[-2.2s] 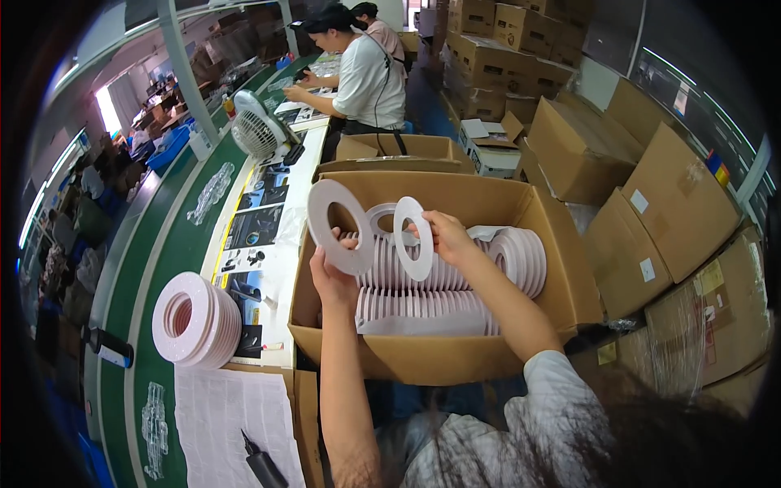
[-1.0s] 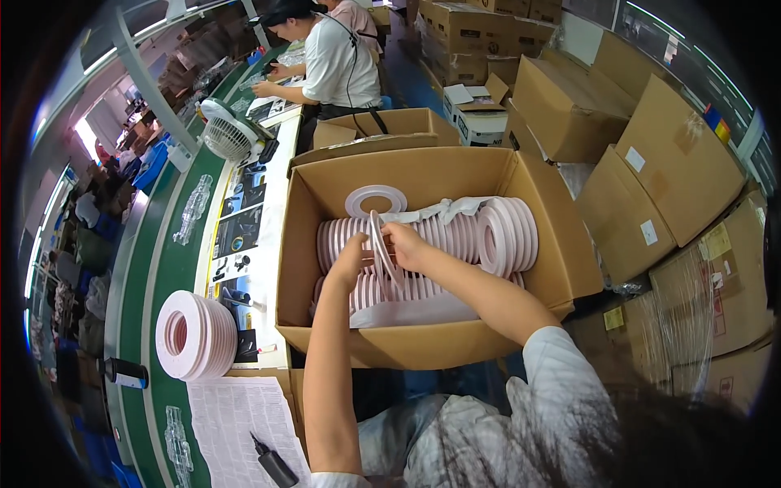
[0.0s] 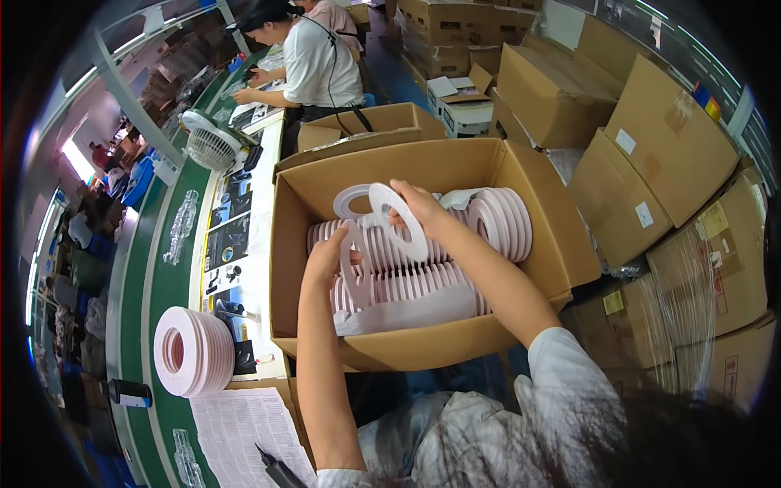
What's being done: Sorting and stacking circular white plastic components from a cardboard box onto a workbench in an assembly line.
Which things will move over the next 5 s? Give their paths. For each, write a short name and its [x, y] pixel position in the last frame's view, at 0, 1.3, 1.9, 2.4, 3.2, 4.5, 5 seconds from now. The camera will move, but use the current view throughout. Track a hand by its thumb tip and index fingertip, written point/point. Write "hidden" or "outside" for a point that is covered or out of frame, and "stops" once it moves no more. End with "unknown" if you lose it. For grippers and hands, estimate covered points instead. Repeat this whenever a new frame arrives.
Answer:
white plastic ring: [355, 264] [337, 235] [331, 223] [348, 234] [352, 241] [357, 254] [356, 232]
white plastic ring: [398, 222] [383, 166] [369, 183] [389, 178] [442, 132] [388, 227] [406, 217]
left hand: [342, 225]/[353, 239] [334, 215]/[340, 233] [333, 213]/[342, 231] [332, 211]/[347, 229] [321, 213]/[349, 237] [341, 219]/[358, 246] [364, 224]/[358, 234]
right hand: [392, 184]/[390, 202] [402, 176]/[405, 138] [393, 184]/[390, 151] [409, 164]/[406, 153] [429, 144]/[430, 154] [415, 229]/[416, 221] [410, 233]/[411, 229]

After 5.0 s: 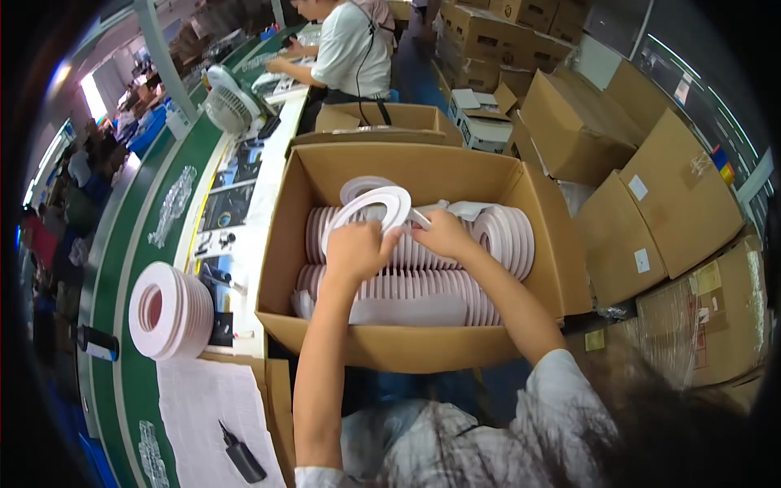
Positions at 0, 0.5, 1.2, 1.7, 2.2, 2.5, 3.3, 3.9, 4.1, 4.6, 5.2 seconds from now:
white plastic ring: [366, 221] [379, 231] [307, 204] hidden hidden hidden hidden hidden hidden hidden hidden
white plastic ring: [416, 217] [398, 230] [402, 217] [386, 231] [359, 232] [196, 239] [153, 301] [161, 302] [155, 306] stops
white plastic ring: [369, 193] [369, 193] [369, 193] [369, 193] [369, 193] [369, 193] [369, 193] [379, 193] [380, 193] [385, 177] [384, 177]
left hand: [377, 215]/[367, 223] [355, 214]/[356, 222] [263, 224]/[299, 208] [317, 212]/[364, 217] [323, 229]/[302, 221] [165, 247]/[147, 244] [190, 320]/[149, 285] [201, 302]/[163, 260] [234, 296]/[207, 254] [333, 253]/[325, 237] [325, 258]/[325, 259]
right hand: [417, 233]/[419, 229] [409, 245]/[414, 246] [420, 216]/[412, 209] [409, 221]/[426, 186] [403, 236]/[422, 182] [408, 247]/[403, 204] [409, 264]/[399, 231] [383, 176]/[379, 184] [390, 169]/[382, 176] [388, 152]/[384, 163] [398, 151]/[390, 163]

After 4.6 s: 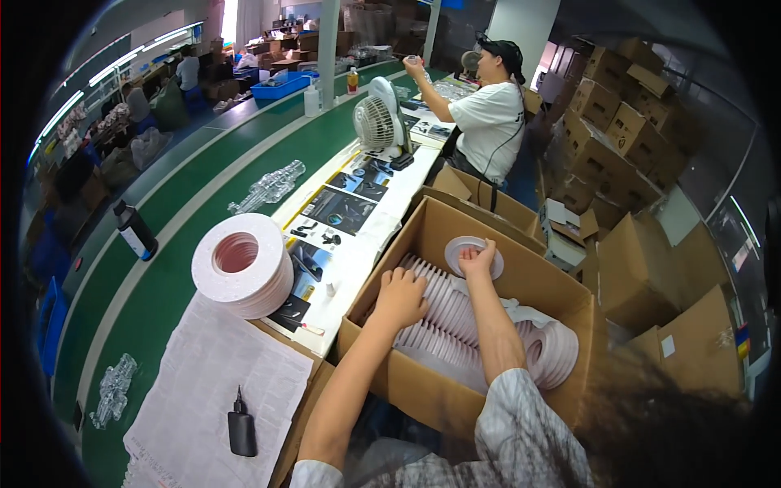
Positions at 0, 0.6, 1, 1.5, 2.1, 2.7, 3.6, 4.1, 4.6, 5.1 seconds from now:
white plastic ring: [473, 257] [473, 257] [478, 276] [473, 315] [495, 311] [495, 297] [447, 267] [448, 290] [462, 272] [451, 279]
left hand: [417, 302]/[417, 286] [404, 303]/[402, 302] [403, 301]/[402, 298] [411, 301]/[406, 292] [412, 306]/[409, 304] [409, 309]/[409, 309] [411, 314]/[406, 312] [410, 314]/[404, 312] [407, 313]/[401, 313] [405, 315]/[398, 316]
right hand: [487, 238]/[476, 244] [496, 242]/[483, 248] [507, 301]/[494, 284] [501, 312]/[483, 305] [501, 300]/[501, 293] [504, 299]/[503, 292] [451, 300]/[447, 294] [456, 303]/[452, 296] [449, 306]/[446, 295] [444, 312]/[441, 303]

